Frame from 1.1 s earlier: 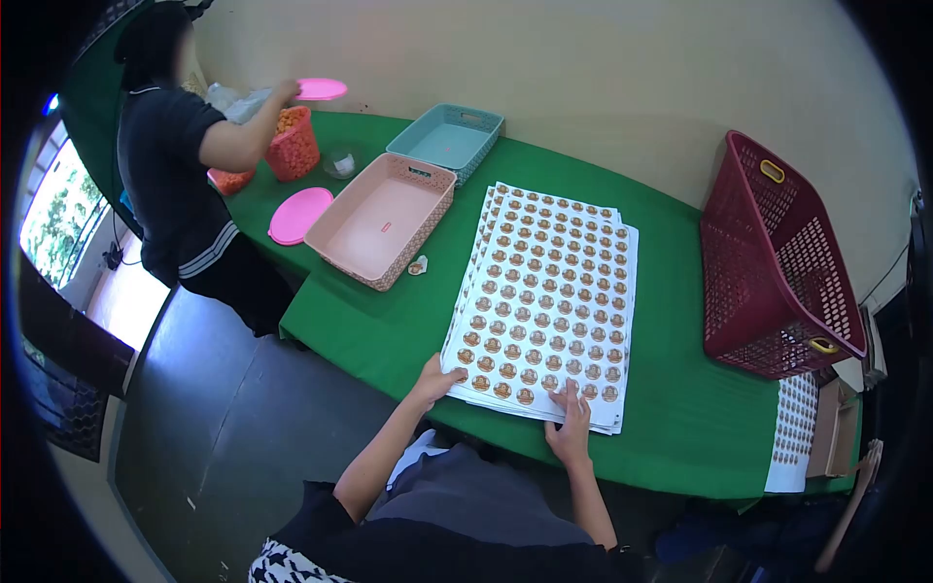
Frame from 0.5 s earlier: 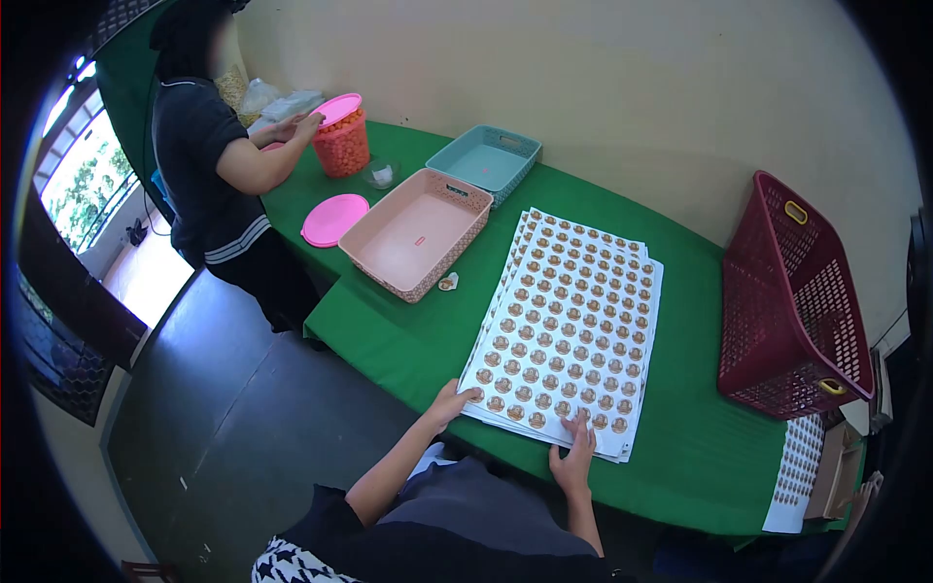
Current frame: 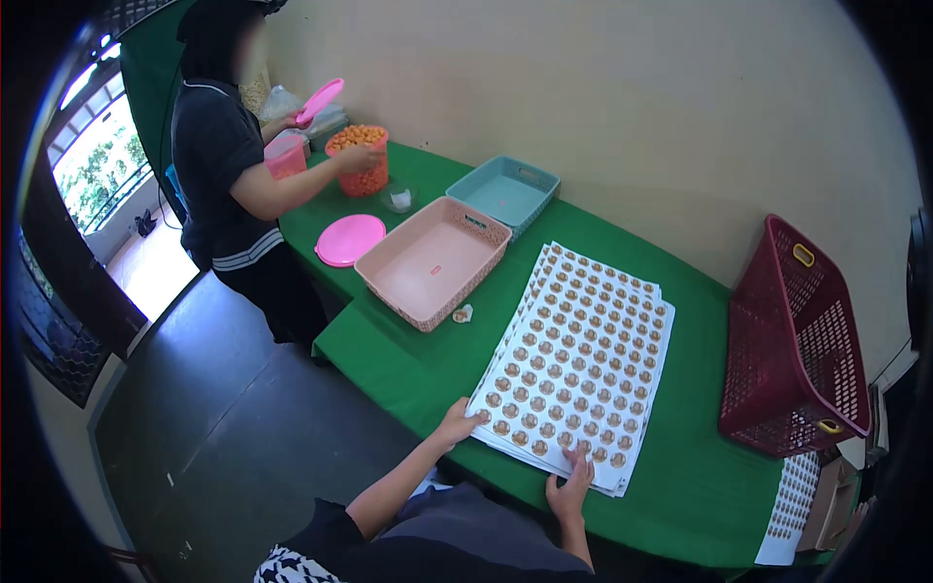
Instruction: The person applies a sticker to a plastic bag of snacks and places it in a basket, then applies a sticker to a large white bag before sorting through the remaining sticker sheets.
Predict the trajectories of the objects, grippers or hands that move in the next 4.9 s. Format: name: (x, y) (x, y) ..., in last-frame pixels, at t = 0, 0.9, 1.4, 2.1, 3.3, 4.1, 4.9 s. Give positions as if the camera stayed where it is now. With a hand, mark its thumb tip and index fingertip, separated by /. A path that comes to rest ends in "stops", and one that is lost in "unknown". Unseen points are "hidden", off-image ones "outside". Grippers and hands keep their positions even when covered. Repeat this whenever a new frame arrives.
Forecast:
stack of white sticker sheets: (577, 361) (561, 339) (567, 343) stops
left hand: (488, 413)/(480, 406) (467, 383)/(473, 373) (505, 334)/(496, 318) (508, 327)/(501, 308) (458, 379)/(449, 363) (462, 388)/(459, 375) (490, 367)/(481, 333)
right hand: (554, 477)/(582, 445) (587, 459)/(630, 452) (603, 431)/(642, 416) (614, 398)/(649, 382) (593, 466)/(632, 460) (469, 425)/(493, 391) (473, 421)/(500, 391)

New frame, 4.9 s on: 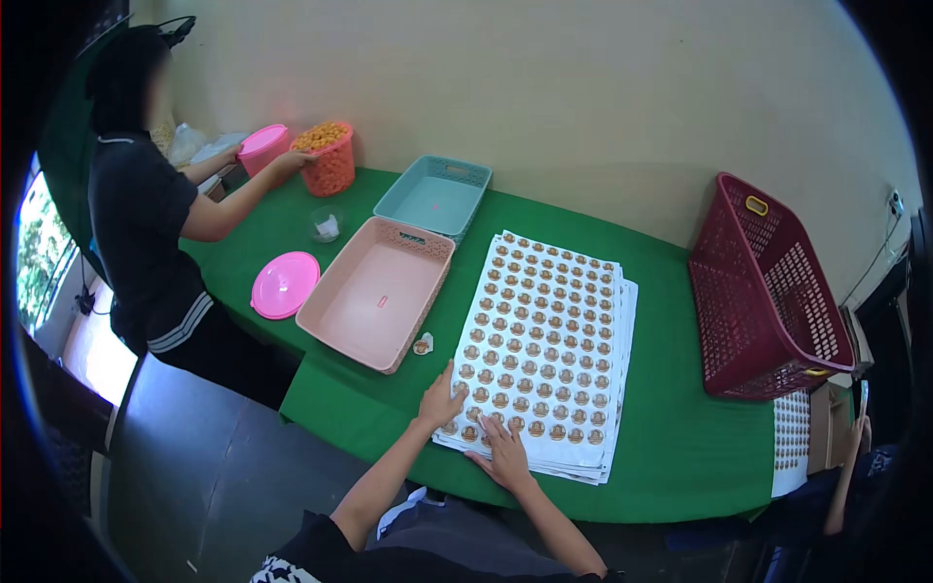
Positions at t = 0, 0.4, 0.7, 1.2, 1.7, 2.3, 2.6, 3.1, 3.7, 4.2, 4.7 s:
left hand: (466, 392)/(447, 359) (470, 395)/(453, 360) (469, 395)/(452, 362) (468, 394)/(456, 369) (469, 391)/(457, 370) (470, 391)/(457, 370) (470, 392)/(458, 371) (470, 392)/(457, 370) (469, 393)/(457, 372) (464, 390)/(444, 365) (462, 348)/(459, 360)
right hand: (467, 455)/(485, 419) (468, 451)/(487, 417) (608, 394)/(638, 373) (603, 325)/(627, 309) (608, 317)/(637, 310) (611, 316)/(640, 307) (617, 312)/(634, 295) (615, 320)/(633, 309) (618, 323)/(635, 307) (621, 328)/(642, 315) (614, 324)/(638, 321)

